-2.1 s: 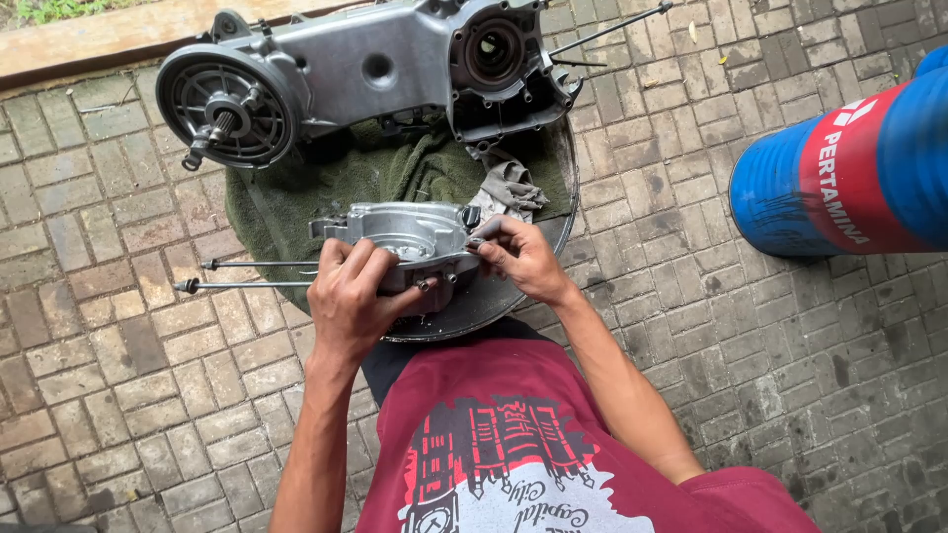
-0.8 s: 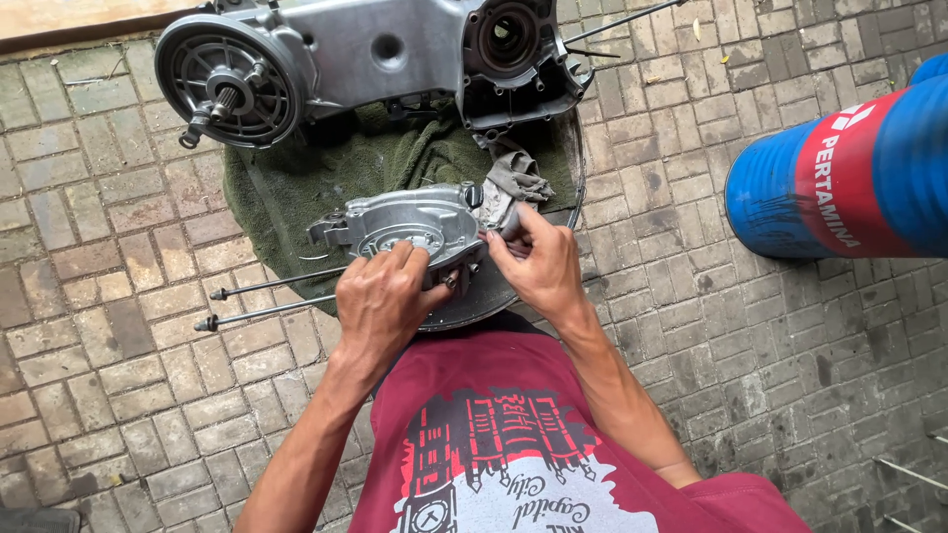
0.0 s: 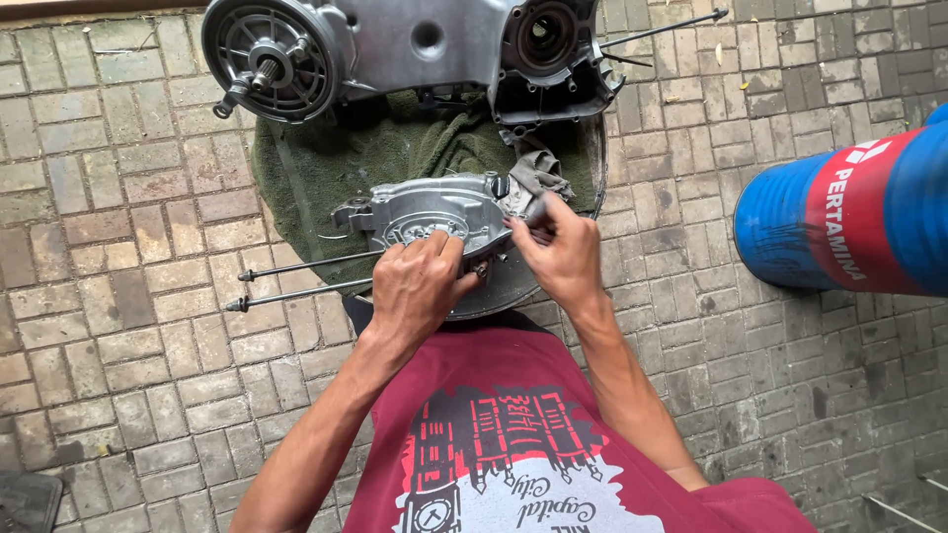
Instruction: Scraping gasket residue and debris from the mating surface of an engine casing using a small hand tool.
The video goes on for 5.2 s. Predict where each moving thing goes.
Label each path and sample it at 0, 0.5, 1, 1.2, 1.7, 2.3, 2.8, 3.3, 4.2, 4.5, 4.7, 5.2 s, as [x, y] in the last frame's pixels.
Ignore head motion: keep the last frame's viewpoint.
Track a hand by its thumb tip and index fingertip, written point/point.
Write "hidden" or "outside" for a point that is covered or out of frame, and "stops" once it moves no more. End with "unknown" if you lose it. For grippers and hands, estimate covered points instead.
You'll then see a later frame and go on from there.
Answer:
small silver crankcase half with two long studs: [437, 225] [437, 224] [440, 223] [444, 220] [458, 219] [458, 222] [458, 220] [456, 222] [458, 230] stops
small scraper tool: [515, 224] [513, 215] [528, 213] [611, 203] [541, 214] [520, 216] [532, 213] [528, 214] [533, 227] [514, 233] [527, 241] [512, 232]
left hand: [482, 272]/[448, 262] [480, 275]/[451, 261] [479, 263]/[441, 253] [470, 260]/[432, 247] [474, 259]/[437, 253] [475, 255]/[439, 246] [475, 259]/[435, 249] [467, 259]/[434, 250] [475, 274]/[435, 263] [473, 279]/[432, 264] [465, 287]/[423, 268] [467, 278]/[430, 264]
right hand: [511, 222]/[522, 229] [502, 215]/[515, 222] [523, 210]/[533, 217] [619, 198]/[617, 202] [544, 207]/[535, 213] [515, 211]/[524, 209] [525, 210]/[538, 209] [522, 210]/[535, 209] [532, 227]/[512, 219] [512, 232]/[501, 229] [521, 239]/[507, 236] [512, 233]/[501, 225]

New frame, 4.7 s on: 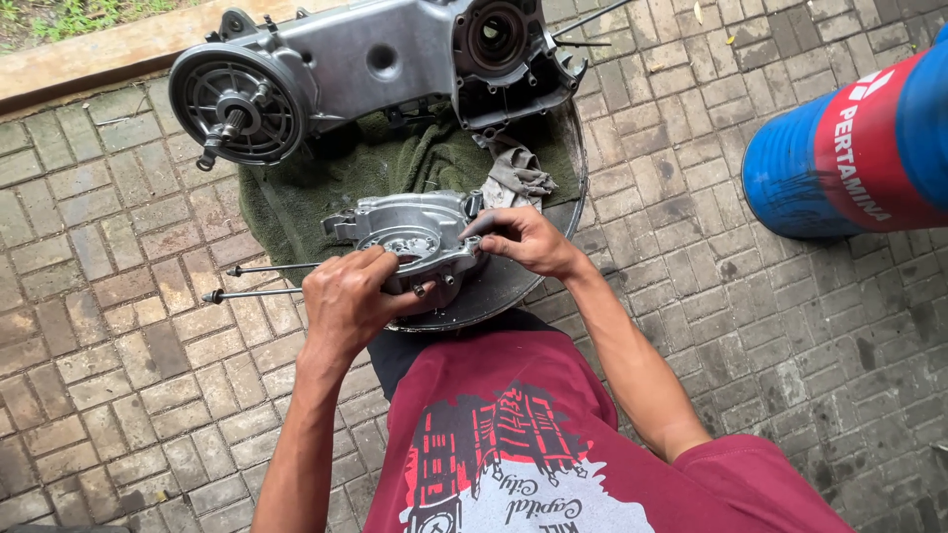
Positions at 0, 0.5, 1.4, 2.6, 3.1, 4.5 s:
small silver crankcase half with two long studs: [412, 244] [412, 244] [400, 247] [402, 224] [397, 231] [399, 234]
small scraper tool: [484, 241] [471, 234] [462, 231] [478, 207] [462, 198] [475, 211]
left hand: [430, 295]/[385, 284] [433, 286]/[393, 278] [423, 282]/[378, 272] [444, 253]/[403, 237] [435, 246]/[391, 237] [430, 257]/[394, 246]
right hand: [477, 241]/[465, 239] [470, 235]/[460, 228] [456, 229]/[449, 222] [478, 204]/[462, 196] [461, 192]/[462, 226] [475, 209]/[460, 199]

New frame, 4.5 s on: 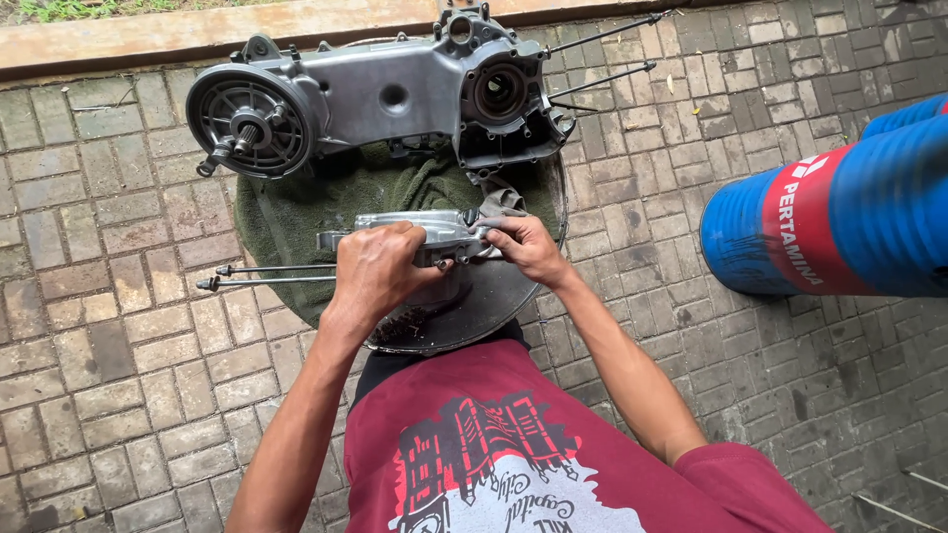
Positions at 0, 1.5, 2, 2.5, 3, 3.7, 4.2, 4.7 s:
small silver crankcase half with two long studs: [419, 246] [432, 249] stops
small scraper tool: [487, 232] [497, 234] [496, 233] [506, 245] [502, 243] [501, 241] [500, 238] [495, 223]
left hand: [446, 270]/[413, 256] [456, 278]/[423, 262] [464, 279]/[425, 263] [463, 285]/[424, 262] [465, 280]/[425, 259] stops
right hand: [488, 230]/[474, 220] [501, 231]/[485, 229] [496, 226]/[488, 236] [506, 243]/[496, 242] [503, 243]/[491, 235] [501, 239]/[497, 242] [501, 239]/[492, 233] [494, 222]/[490, 234]

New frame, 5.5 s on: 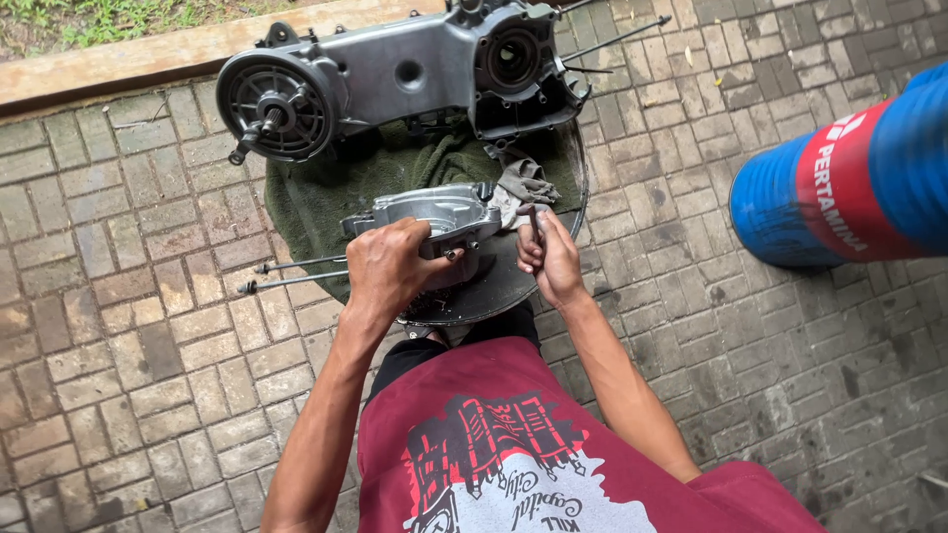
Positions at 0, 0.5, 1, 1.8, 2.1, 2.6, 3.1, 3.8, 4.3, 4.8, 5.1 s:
small silver crankcase half with two long studs: [434, 231] [441, 232] [426, 238] [407, 257] [398, 265] [387, 266] [386, 265] [384, 264] stops
small scraper tool: [535, 227] [501, 235] [483, 245] [435, 238] [415, 239] [370, 243] [373, 250] [374, 251] [376, 248] [391, 248] [386, 248]
left hand: [461, 262]/[420, 250] [445, 259]/[407, 263] [414, 286]/[379, 307] [388, 305]/[353, 334] [369, 305]/[334, 332] [349, 299]/[320, 326] [359, 299]/[325, 328] [358, 297]/[322, 325] stops
right hand: [540, 214]/[520, 207] [508, 235]/[492, 216] [494, 245]/[478, 251] [430, 240]/[432, 234] [411, 243]/[384, 237] [370, 249]/[353, 247] [374, 250]/[367, 261] [378, 257]/[364, 255] [378, 251]/[381, 254] [392, 246]/[391, 252] [389, 250]/[388, 254]

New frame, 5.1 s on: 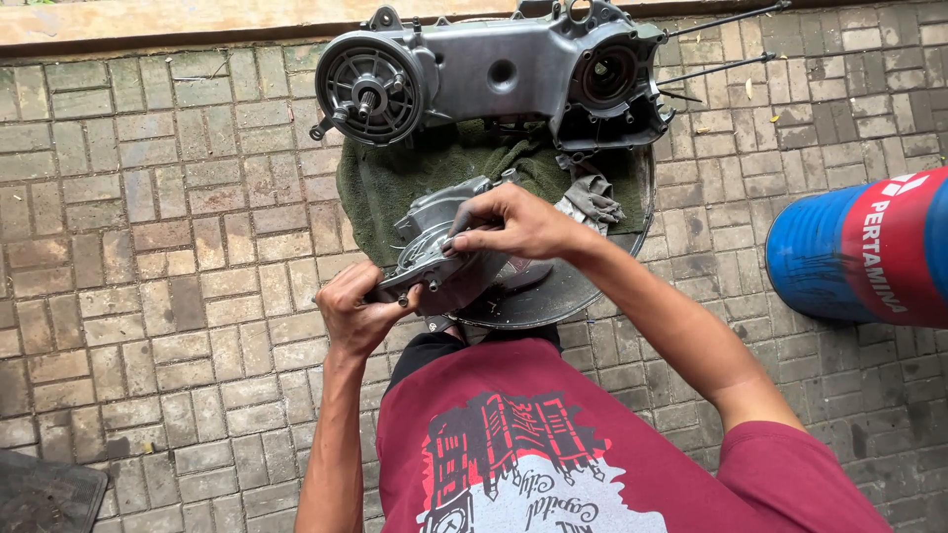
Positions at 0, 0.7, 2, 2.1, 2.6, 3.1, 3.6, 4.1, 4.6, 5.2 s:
small silver crankcase half with two long studs: [443, 249] [446, 253] [458, 247] [456, 249] [448, 250] [447, 247] [452, 240] [455, 243] [461, 239] [459, 248]
small scraper tool: [453, 241] [446, 234] [492, 229] [476, 230] [445, 231] [441, 219] [466, 221] [480, 223] [487, 223] [470, 220]
left hand: [420, 282]/[380, 302] [419, 274]/[388, 283] [419, 272]/[390, 281] [420, 271]/[390, 282] [419, 270]/[389, 282] [422, 267]/[392, 282] [445, 264]/[415, 272] stops
right hand: [456, 244]/[453, 246] [446, 237]/[443, 242] [503, 230]/[481, 225] [486, 224]/[469, 224] [445, 232]/[437, 226] [443, 218]/[443, 221] [465, 225]/[484, 218] [479, 227]/[488, 229] [485, 227]/[485, 233] [460, 228]/[481, 216]

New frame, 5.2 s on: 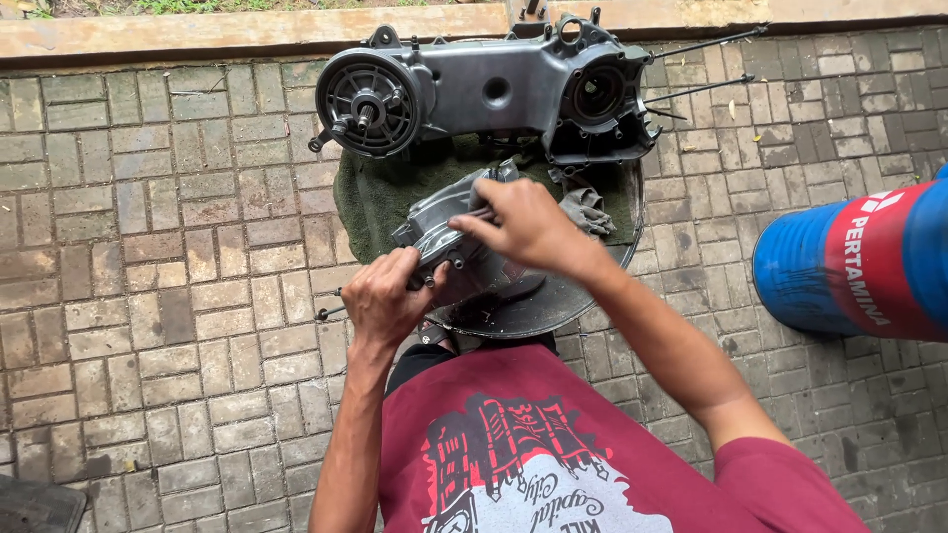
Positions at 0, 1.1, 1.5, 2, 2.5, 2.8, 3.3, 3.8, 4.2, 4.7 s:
small silver crankcase half with two long studs: [456, 246] [438, 254] [426, 261] [426, 262] [427, 259] [428, 258] [426, 254] [429, 257] [428, 262] [429, 266]
small scraper tool: [468, 218] [432, 256] [416, 255] [432, 251] [436, 258] [435, 266] [436, 255] [441, 261] [438, 268] [427, 277]
left hand: [445, 263]/[414, 272] [402, 291]/[371, 305] [389, 294]/[363, 309] [396, 294]/[368, 307] [406, 288]/[374, 303] [413, 290]/[380, 303] [420, 288]/[390, 299] [415, 291]/[385, 304] [411, 298]/[380, 311] [414, 301]/[380, 312]
right hand: [458, 226]/[478, 215] [436, 259]/[419, 258] [415, 263]/[410, 260] [432, 255]/[420, 254] [427, 267]/[431, 252] [422, 279]/[441, 251] [426, 264]/[451, 246] [431, 272]/[444, 251] [430, 281]/[433, 268] [431, 287]/[447, 272]

